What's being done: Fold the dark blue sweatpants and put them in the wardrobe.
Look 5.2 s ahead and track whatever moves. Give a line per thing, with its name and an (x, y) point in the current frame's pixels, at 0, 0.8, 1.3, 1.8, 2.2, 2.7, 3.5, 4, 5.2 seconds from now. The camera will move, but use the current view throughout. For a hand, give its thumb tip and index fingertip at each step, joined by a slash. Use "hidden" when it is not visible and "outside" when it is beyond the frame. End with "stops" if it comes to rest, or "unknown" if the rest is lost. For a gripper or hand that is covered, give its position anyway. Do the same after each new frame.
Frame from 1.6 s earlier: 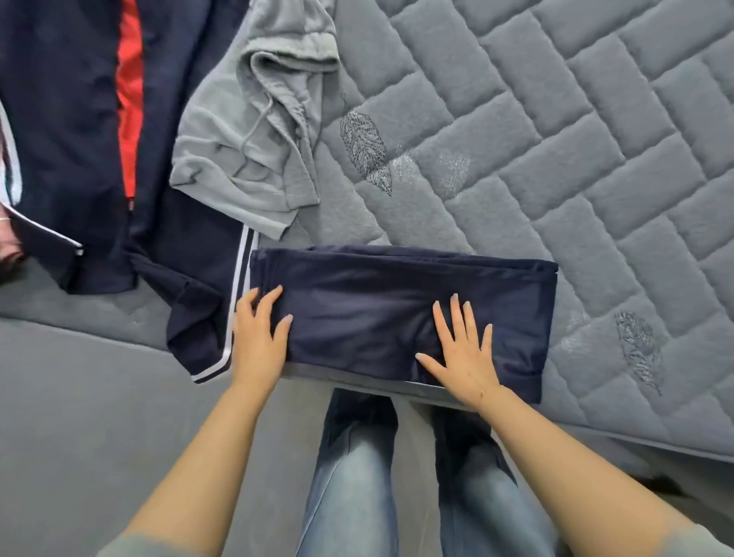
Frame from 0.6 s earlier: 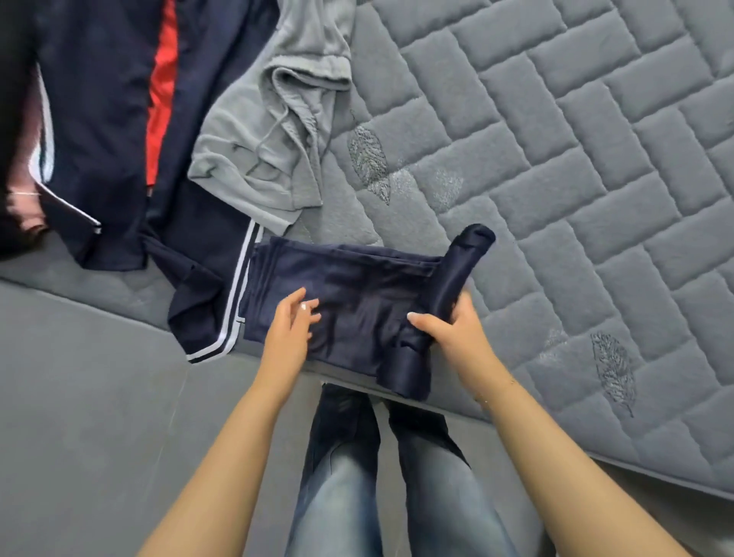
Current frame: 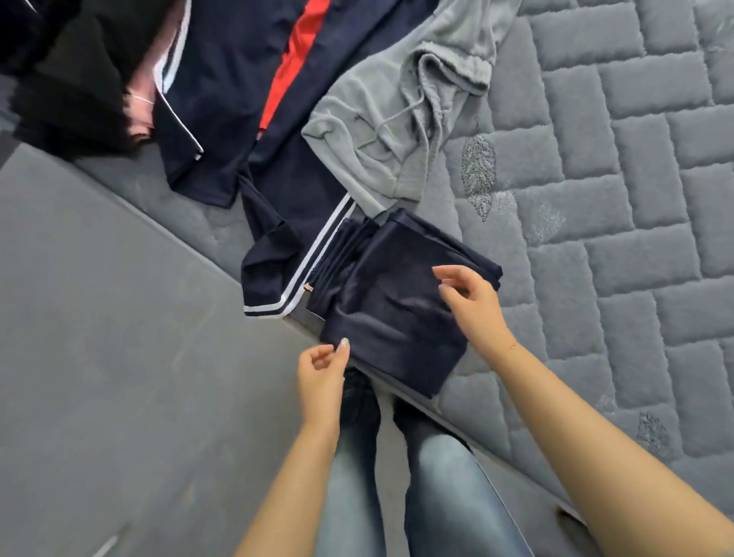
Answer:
dark blue sweatpants: (401, 301) (382, 289) (384, 293) (391, 293) (393, 299) (381, 291) hidden hidden hidden
left hand: (346, 342)/(335, 348) (300, 307)/(299, 299) (429, 375)/(421, 391) (408, 399)/(395, 395) (368, 341)/(356, 346) (329, 315)/(333, 324) outside unknown
right hand: (442, 290)/(431, 274) (384, 208)/(376, 202) (480, 293)/(482, 277) (490, 266)/(497, 274) (441, 259)/(441, 239) (383, 232)/(396, 230) unknown

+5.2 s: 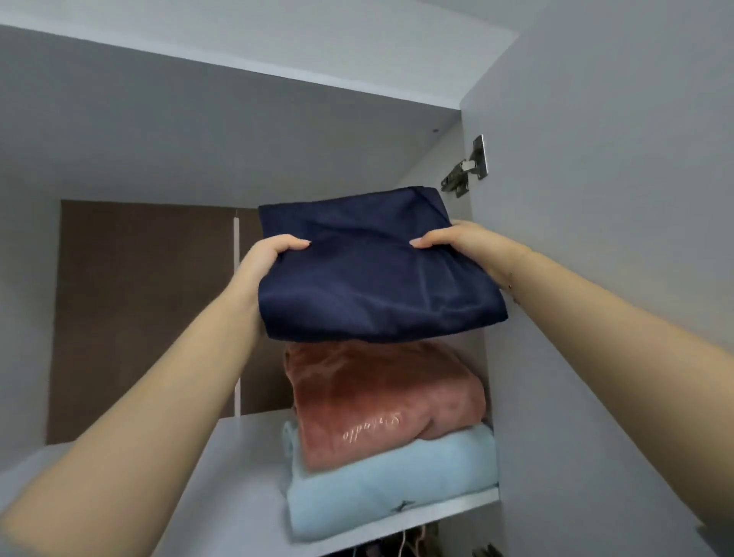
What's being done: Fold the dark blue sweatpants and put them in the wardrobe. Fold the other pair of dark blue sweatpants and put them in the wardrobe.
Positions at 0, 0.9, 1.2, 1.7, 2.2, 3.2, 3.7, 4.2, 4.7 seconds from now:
dark blue sweatpants: (373, 266) (360, 354) (365, 368) (360, 373) (324, 423) hidden hidden hidden hidden
left hand: (310, 245)/(315, 247) (319, 320)/(305, 292) (366, 365)/(360, 375) (367, 345)/(366, 350) outside unknown
right hand: (408, 246)/(411, 240) (361, 338)/(370, 339) (369, 353)/(385, 356) (414, 349)/(404, 342) unknown

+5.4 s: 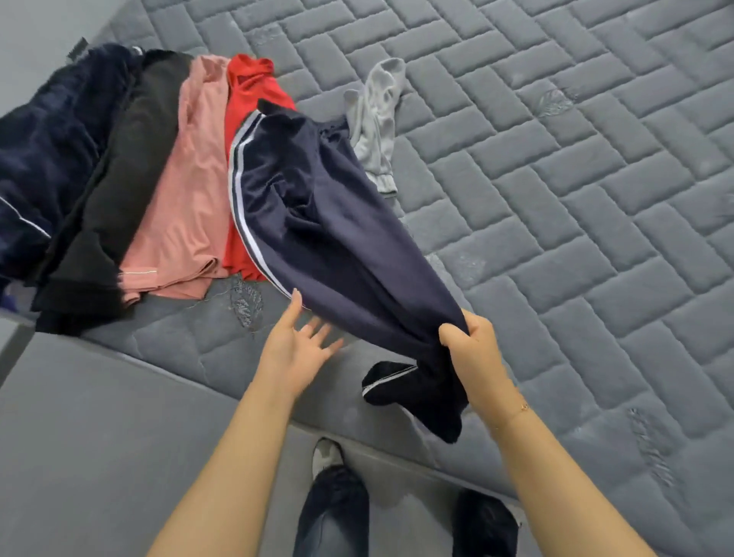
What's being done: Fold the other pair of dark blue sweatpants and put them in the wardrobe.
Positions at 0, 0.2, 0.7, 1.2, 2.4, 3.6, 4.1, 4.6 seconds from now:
dark blue sweatpants with white side stripes: (344, 253) (418, 291) (552, 322) (537, 326) (445, 377) (508, 378) (506, 379) (522, 396)
left hand: (307, 291)/(318, 294) (391, 283)/(406, 293) (645, 404)/(642, 412) (431, 377)/(417, 374) (276, 383)/(275, 380) (590, 440)/(597, 451) (582, 441)/(587, 442) (663, 475)/(658, 459)
right hand: (441, 336)/(464, 337) (560, 353)/(596, 388) outside (591, 430)/(583, 417) (447, 468)/(442, 461) outside (697, 398)/(696, 398) outside

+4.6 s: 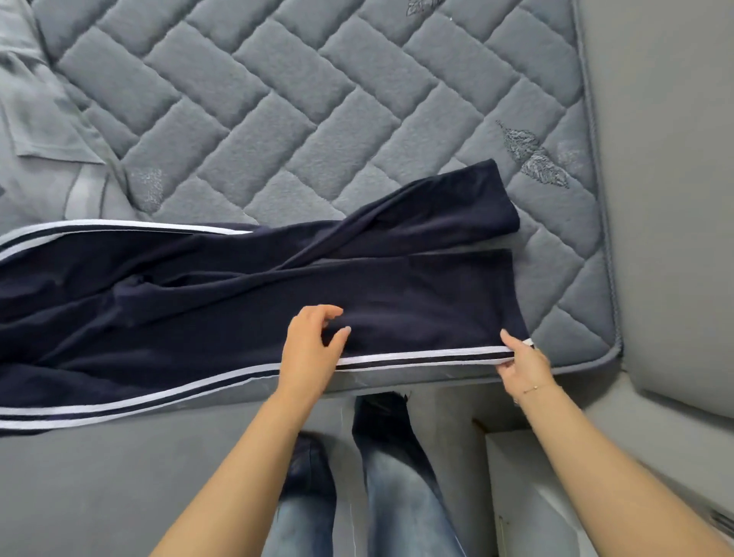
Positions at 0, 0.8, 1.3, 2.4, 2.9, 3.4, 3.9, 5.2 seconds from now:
dark blue sweatpants with white side stripes: (235, 304) (281, 308) (309, 289) (300, 300) (292, 331) (298, 344) (345, 337) (187, 338)
left hand: (346, 327)/(342, 314) (378, 346)/(390, 341) (335, 230)/(330, 216) (326, 231)/(323, 229) (345, 350)/(341, 349) (360, 376)/(363, 363) (376, 292)/(371, 288) outside
right hand: (496, 334)/(503, 329) (510, 334)/(525, 316) (462, 189)/(450, 173) (443, 237)/(442, 224) (528, 315)/(517, 310) (497, 379)/(490, 360) (501, 289)/(505, 285) (84, 290)/(99, 273)

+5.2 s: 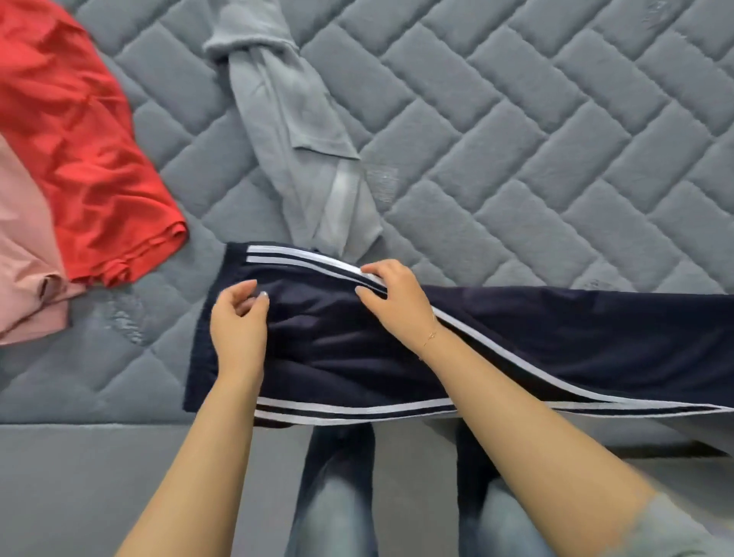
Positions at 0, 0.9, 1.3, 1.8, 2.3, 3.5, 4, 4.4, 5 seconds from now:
dark blue sweatpants with white side stripes: (470, 345) (411, 352) (425, 357) (432, 362) (484, 357) (514, 358) (498, 359) (494, 358) (466, 364)
left hand: (263, 295)/(257, 282) (192, 424)/(206, 390) (218, 372)/(219, 390) (187, 402)/(180, 419) (297, 417)/(306, 419) (582, 411)/(589, 426) (578, 394)/(580, 389) (593, 385)/(593, 381) (583, 365)/(544, 361)
right hand: (358, 287)/(361, 270) (287, 420)/(276, 391) (317, 411)/(317, 392) (403, 405)/(412, 407) (542, 386)/(534, 382) outside/(726, 392) (724, 384)/(710, 393) outside (651, 410)/(638, 397)

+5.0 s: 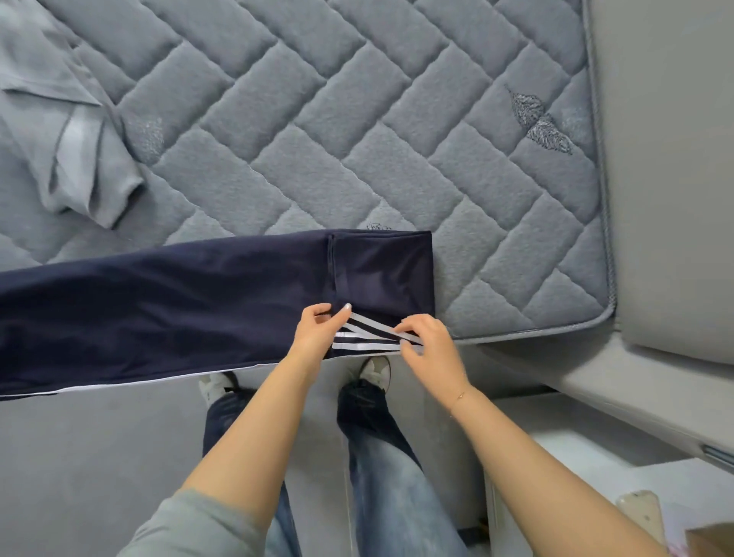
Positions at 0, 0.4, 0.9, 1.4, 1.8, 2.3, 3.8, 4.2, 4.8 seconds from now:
dark blue sweatpants with white side stripes: (218, 310) (219, 309) (218, 305) (175, 311) (93, 307) (75, 329) (80, 318) (111, 312) (46, 330)
left hand: (349, 304)/(330, 306) (353, 325)/(346, 332) (364, 323)/(352, 344) (280, 339)/(288, 290) outside outside (237, 360)/(248, 371) (216, 380)/(189, 375) (194, 390)/(171, 345)
right hand: (406, 340)/(396, 330) (391, 339)/(389, 327) (410, 350)/(403, 336) (356, 304)/(355, 268) (164, 328)/(158, 278) (107, 341)/(106, 293) (232, 216)/(227, 222) (237, 216)/(242, 218) (132, 225)/(135, 239)

